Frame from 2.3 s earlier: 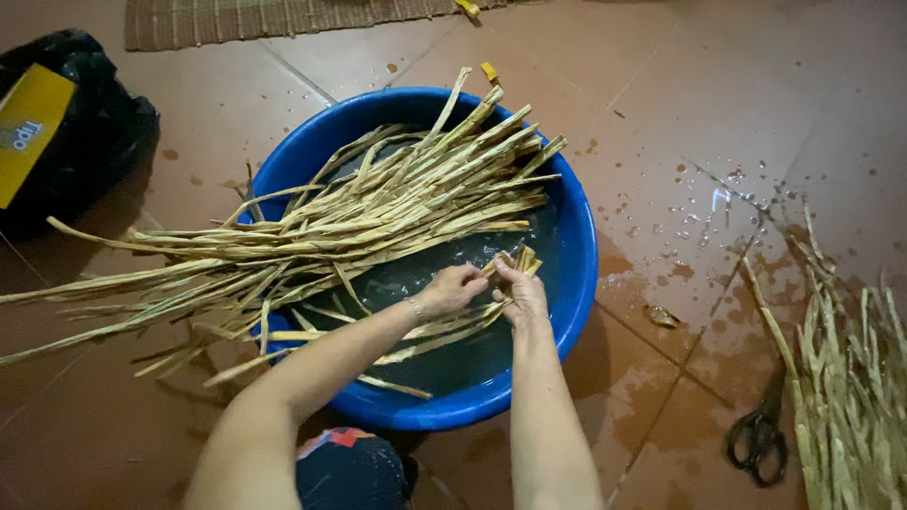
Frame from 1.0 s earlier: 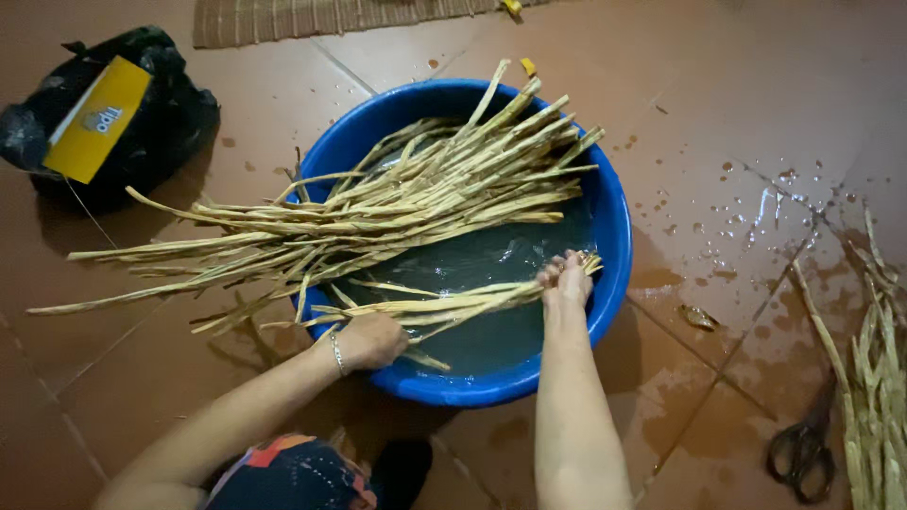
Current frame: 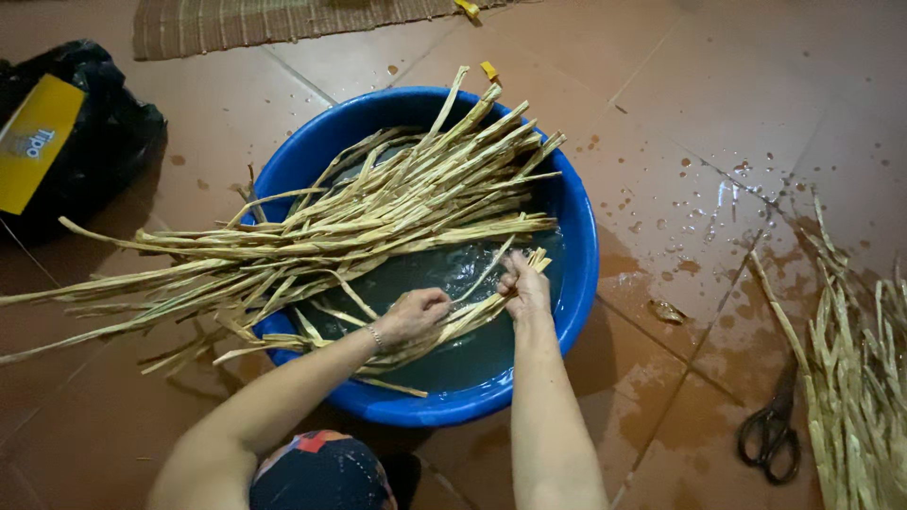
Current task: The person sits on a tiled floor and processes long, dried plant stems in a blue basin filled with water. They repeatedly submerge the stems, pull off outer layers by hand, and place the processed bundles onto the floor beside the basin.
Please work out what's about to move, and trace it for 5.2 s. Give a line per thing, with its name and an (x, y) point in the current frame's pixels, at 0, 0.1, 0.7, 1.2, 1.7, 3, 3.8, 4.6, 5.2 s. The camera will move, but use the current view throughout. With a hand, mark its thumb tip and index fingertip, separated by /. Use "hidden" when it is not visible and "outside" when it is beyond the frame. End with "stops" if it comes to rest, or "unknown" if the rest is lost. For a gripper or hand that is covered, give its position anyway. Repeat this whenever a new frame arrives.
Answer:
thick bundle of dried stems: (453, 324) (452, 327) (455, 332) (456, 324) (451, 330) (448, 343) (454, 339) (454, 337) (451, 329)
left hand: (447, 305)/(446, 306) (440, 308)/(441, 311) (485, 279)/(481, 285) (449, 312)/(443, 319) (425, 329)/(424, 335) (461, 300)/(460, 303) (472, 305)/(468, 310) (446, 233)/(447, 230) (451, 288)/(451, 288)
right hand: (515, 251)/(511, 252) (507, 254)/(507, 252) (496, 258)/(496, 256) (522, 261)/(521, 264) (531, 262)/(523, 264) (493, 265)/(496, 266) (526, 257)/(524, 262) (524, 260)/(523, 267) (506, 258)/(510, 260)

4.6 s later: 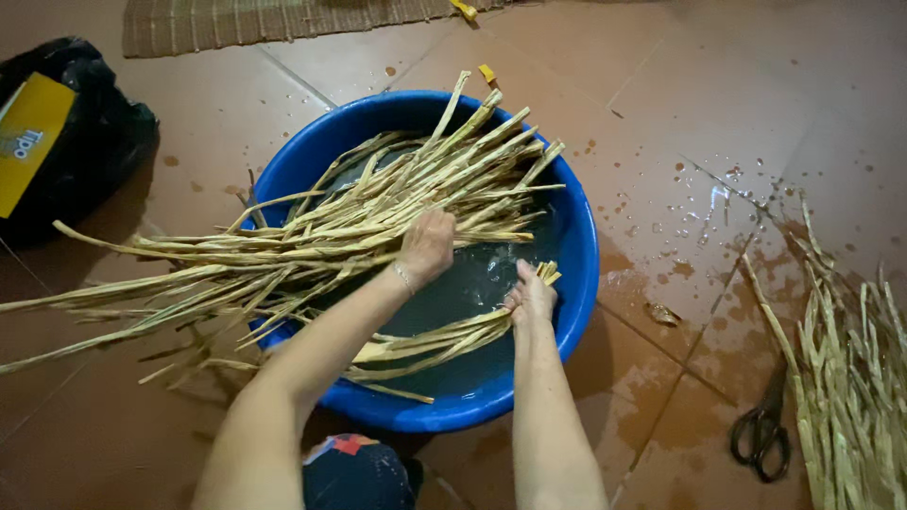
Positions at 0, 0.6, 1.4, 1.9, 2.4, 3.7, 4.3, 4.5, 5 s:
thick bundle of dried stems: (453, 337) (451, 329) (447, 333) (455, 328) (451, 321) (455, 319) (453, 328) (452, 334) (464, 318)
left hand: (446, 232)/(447, 230) (452, 288)/(451, 288) (434, 291)/(432, 288) (499, 263)/(495, 271) (457, 301)/(449, 309) (482, 278)/(479, 278) (489, 286)/(489, 289) (491, 280)/(490, 284) (462, 307)/(453, 317)
right hand: (523, 259)/(522, 266) (506, 257)/(509, 259) (506, 253)/(508, 261) (506, 255)/(499, 253) (513, 259)/(507, 259) (518, 253)/(513, 255) (515, 251)/(509, 250) (519, 251)/(511, 251) (527, 260)/(532, 257)

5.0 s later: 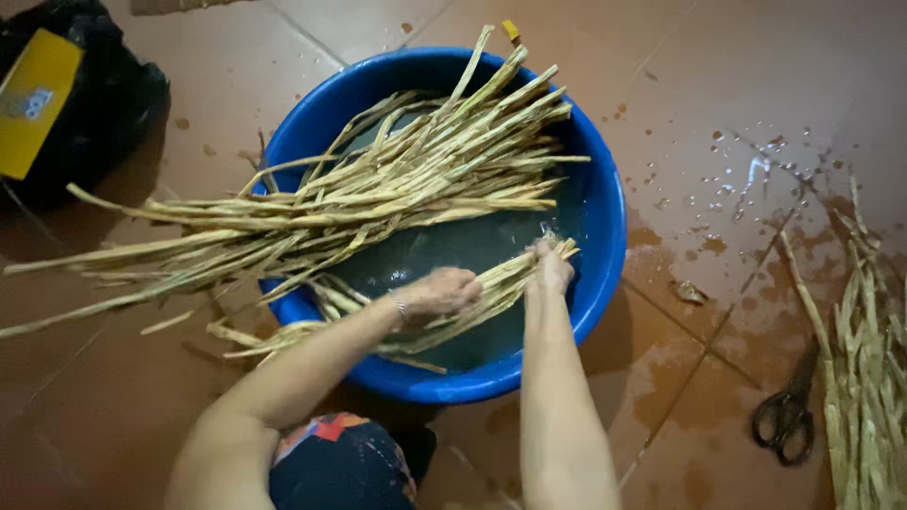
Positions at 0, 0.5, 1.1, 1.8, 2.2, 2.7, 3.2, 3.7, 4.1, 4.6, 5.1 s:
thick bundle of dried stems: (479, 297) (460, 295) (471, 309) (472, 308) (479, 307) (476, 306) (464, 299) (463, 285) (470, 293) (475, 310) (477, 308)
left hand: (478, 286)/(468, 296) (400, 291)/(395, 300) (461, 247)/(463, 245) (506, 256)/(507, 258) (519, 247)/(515, 254) (498, 283)/(489, 282) (423, 311)/(415, 309) (394, 300)/(393, 287) (470, 206)/(476, 192) (508, 265)/(495, 272) (523, 255)/(518, 260)
right hand: (545, 240)/(551, 238) (563, 232)/(553, 240) (541, 235)/(542, 244) (519, 237)/(521, 232) (525, 230)/(512, 233) (533, 238)/(532, 239) (551, 239)/(549, 246) (571, 230)/(557, 240) (558, 221)/(550, 241) (538, 227)/(535, 231) (533, 232)/(536, 233)

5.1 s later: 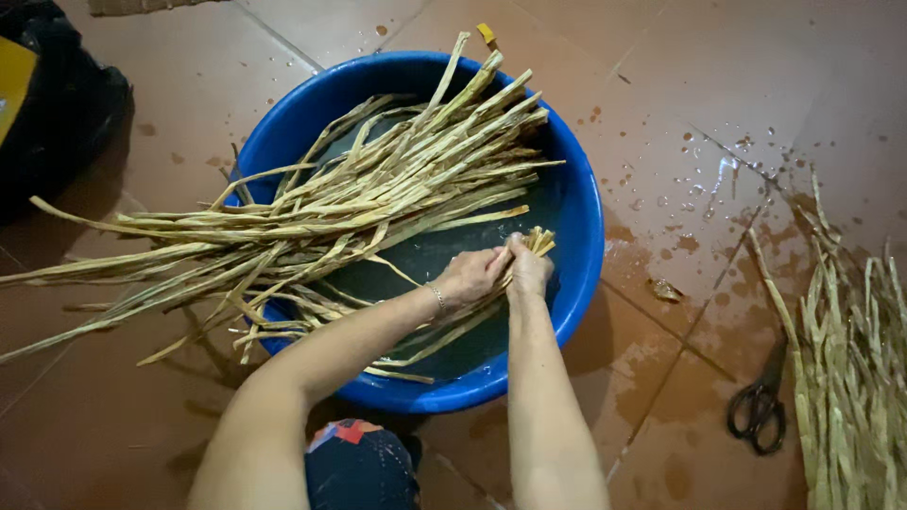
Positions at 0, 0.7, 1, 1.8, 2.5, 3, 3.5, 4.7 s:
thick bundle of dried stems: (461, 315) (450, 287) (464, 287) (518, 268) (575, 253) (537, 260) (588, 244) (795, 290)
left hand: (504, 261)/(499, 266) (392, 297)/(387, 290) (391, 288)/(386, 288) (448, 282)/(445, 246) (433, 285)/(443, 278) (411, 302)/(417, 272) (536, 277)/(523, 264) (397, 278)/(390, 281)
right hand: (514, 237)/(517, 238) (548, 232)/(537, 241) (581, 225)/(571, 236) (638, 224)/(629, 224) (742, 185)/(737, 190) (652, 180)/(639, 184) (757, 149)/(721, 166) outside

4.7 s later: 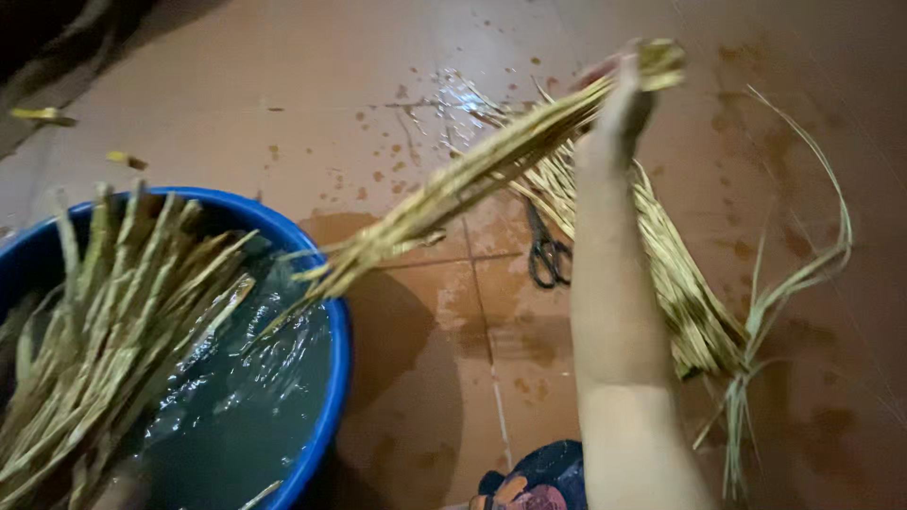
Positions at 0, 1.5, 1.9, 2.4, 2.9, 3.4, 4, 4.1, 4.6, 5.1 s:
thick bundle of dried stems: (461, 181) (621, 239) (628, 223) hidden hidden hidden hidden hidden hidden hidden
black scissors: (544, 246) (544, 246) (544, 246) (542, 251) (493, 234) (433, 200) stops
small brown stem scrap: (425, 240) (425, 240) (425, 240) (425, 240) (425, 240) (411, 246) (464, 318) (465, 334) stops
thin bunch of dried stems: hidden hidden hidden (191, 330) (191, 330) (191, 330) (191, 330) (191, 330) (212, 368) (239, 361)
left hand: (197, 422)/(196, 430) (221, 417)/(205, 415) (207, 431)/(193, 423) (218, 440)/(214, 439) (229, 431)/(229, 433) (227, 433)/(223, 436) (188, 377)/(176, 349) (198, 360)/(187, 329) (225, 356)/(235, 360) (245, 356)/(253, 367)
right hand: (642, 48)/(618, 60) (739, 327)/(745, 346) (730, 277)/(736, 279) (546, 286)/(556, 262) (482, 260)/(495, 250) (426, 255)/(416, 247) (465, 307)/(462, 303) (481, 304)/(470, 292) (237, 342)/(239, 338) (267, 316)/(268, 320)

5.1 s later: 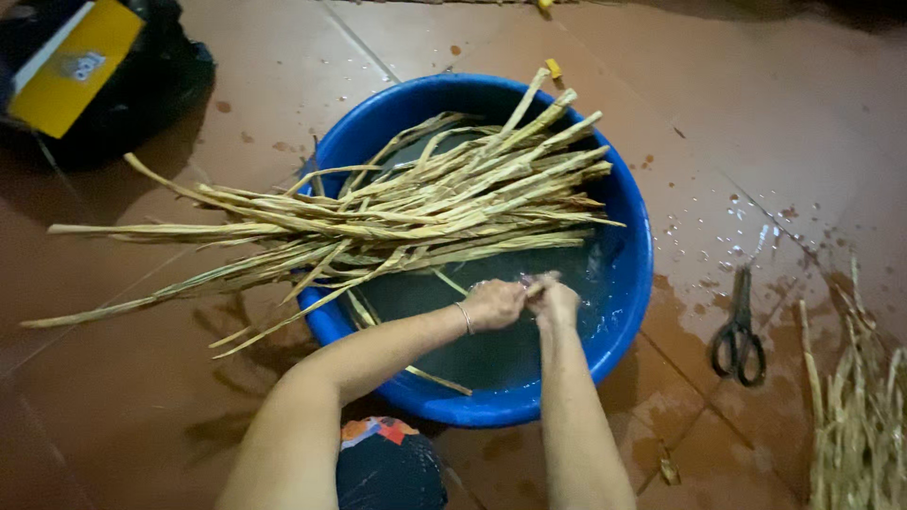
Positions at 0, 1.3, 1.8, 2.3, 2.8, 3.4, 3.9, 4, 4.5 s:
thin bunch of dried stems: (510, 289) (496, 326) (499, 316) (503, 326) (522, 307) (480, 302) (501, 303) (506, 302) (511, 318)
left hand: (525, 295)/(515, 303) (513, 253)/(512, 247) (512, 266)/(504, 263) (550, 272)/(549, 264) (503, 319)/(493, 321) (387, 305)/(377, 310) (439, 326)/(425, 315) (496, 304)/(491, 291) (549, 264)/(536, 273)
right hand: (540, 275)/(538, 277) (577, 262)/(569, 263) (570, 256)/(574, 263) (558, 255)/(556, 263) (576, 270)/(577, 267) (589, 271)/(586, 272) (574, 253)/(577, 263) (565, 255)/(569, 262) (559, 258)/(553, 263)

